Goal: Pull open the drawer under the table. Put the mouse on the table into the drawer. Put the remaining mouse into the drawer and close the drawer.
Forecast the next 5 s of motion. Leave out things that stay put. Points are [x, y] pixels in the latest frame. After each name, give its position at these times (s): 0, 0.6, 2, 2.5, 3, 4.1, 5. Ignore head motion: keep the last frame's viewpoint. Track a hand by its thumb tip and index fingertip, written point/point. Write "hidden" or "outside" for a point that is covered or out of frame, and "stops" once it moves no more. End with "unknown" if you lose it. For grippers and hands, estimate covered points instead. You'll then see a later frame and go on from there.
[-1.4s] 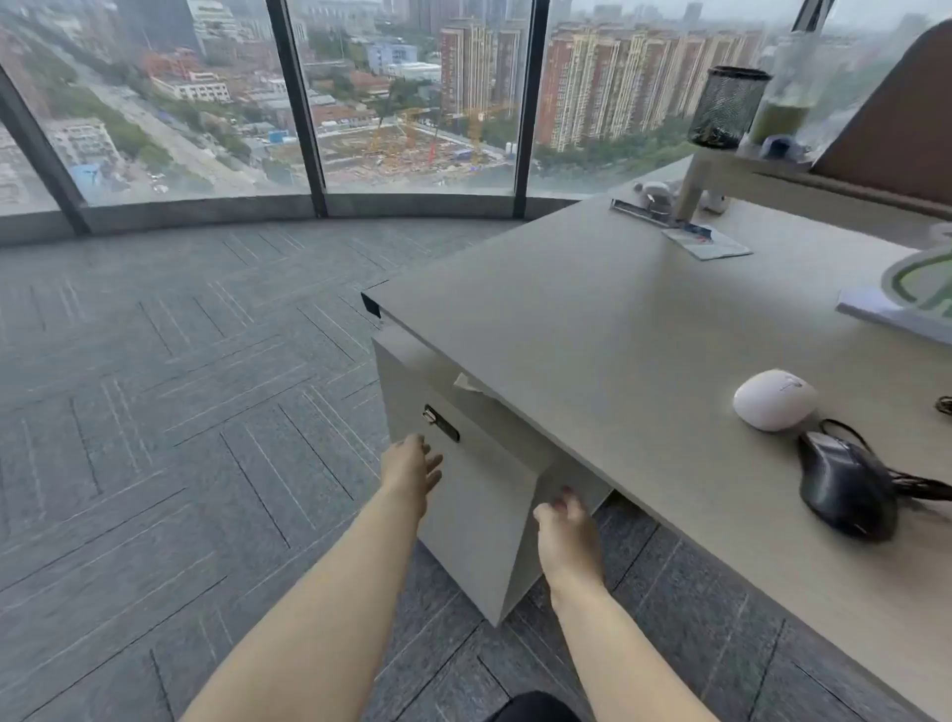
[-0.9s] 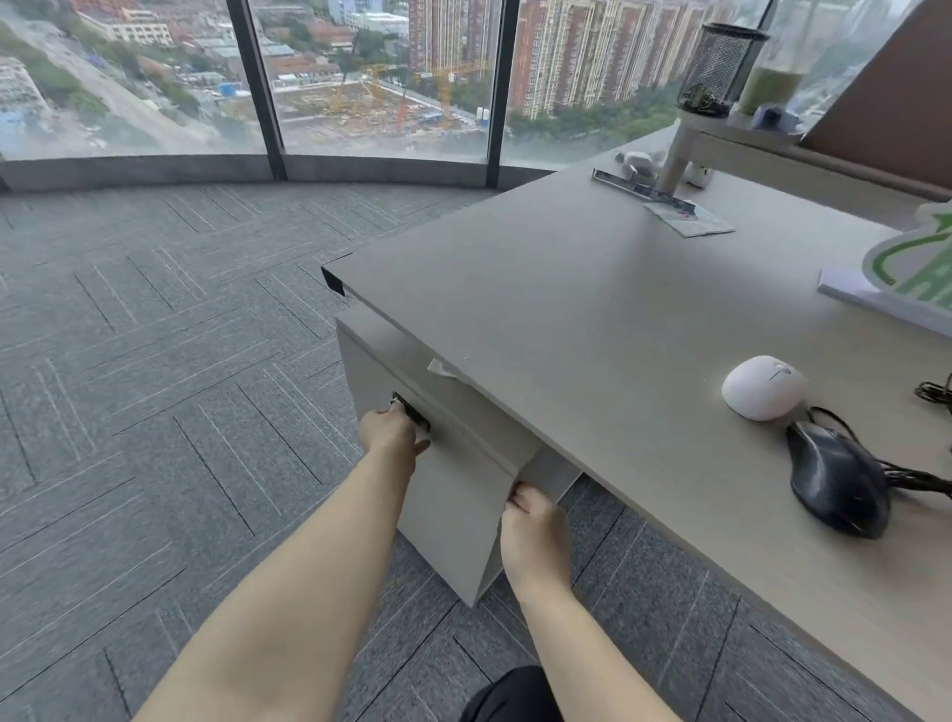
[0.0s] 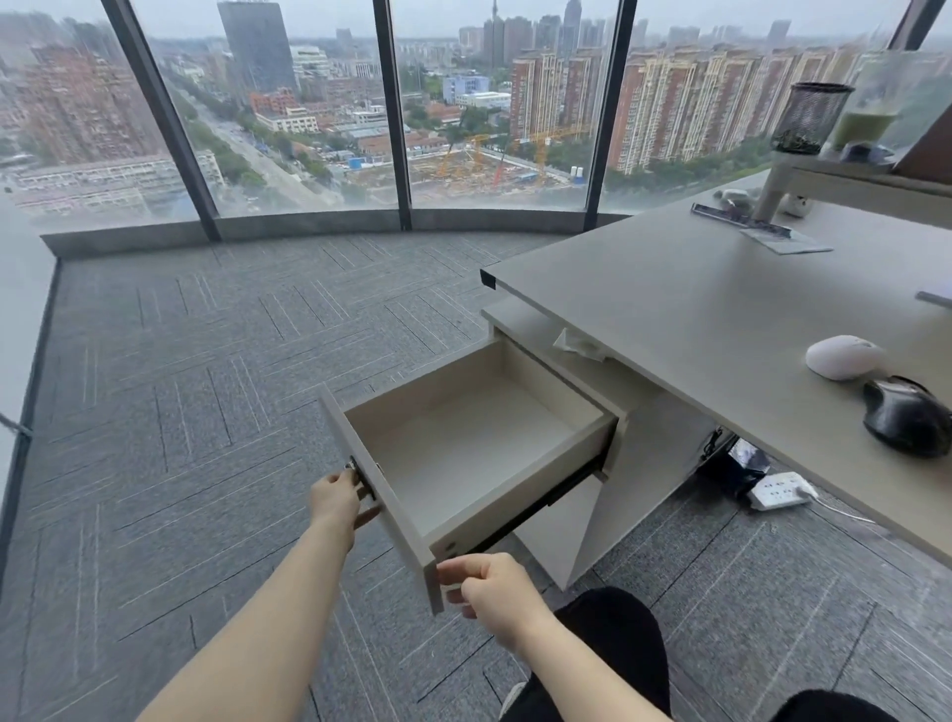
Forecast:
rounded white wireless mouse: [843, 357] [843, 357] [429, 323] [454, 423] hidden hidden hidden
black and gray wired mouse: [906, 415] [906, 415] [647, 267] [520, 414] [517, 433] hidden [541, 432]
black wired mouse: hidden outside hidden hidden hidden outside [739, 208]
slim white wireless mouse: hidden outside hidden hidden hidden outside [888, 312]
left hand: [354, 470]/[364, 471] [619, 353]/[625, 339] [439, 332]/[423, 307] [458, 425]/[449, 410] [459, 396]/[452, 386] outside [707, 251]/[707, 192]
right hand: [470, 591]/[428, 586] [826, 402]/[819, 370] [627, 288]/[650, 228] [519, 422]/[521, 390] [522, 411]/[522, 387] outside [826, 339]/[865, 279]

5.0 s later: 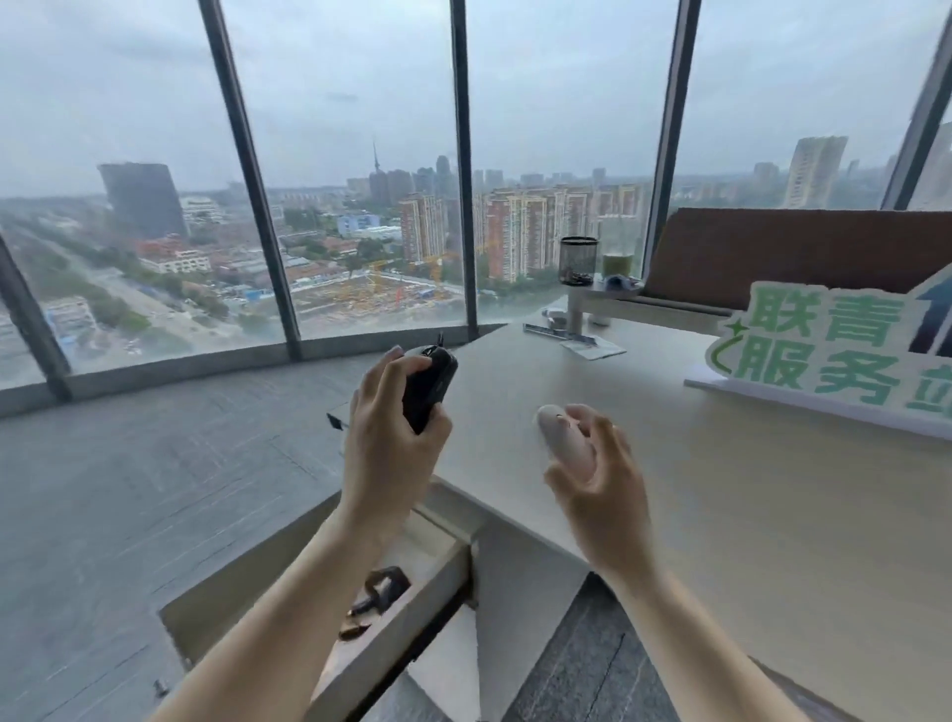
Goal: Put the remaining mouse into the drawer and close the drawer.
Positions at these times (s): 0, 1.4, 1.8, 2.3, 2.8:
beige cabinet drawer: [320, 618] [320, 618] [308, 630] [342, 588] [389, 540]
black wired mouse: [424, 387] [246, 678] stops
slim white wireless mouse: [565, 441] [275, 658] [270, 678] [270, 678] hidden
left hand: [438, 408]/[428, 363] [141, 621]/[149, 596] [143, 718]/[164, 682] [257, 649]/[259, 601] [381, 565]/[370, 534]
right hand: [547, 462]/[558, 412] [290, 633]/[280, 631] outside [312, 712]/[322, 681] [427, 585]/[468, 572]

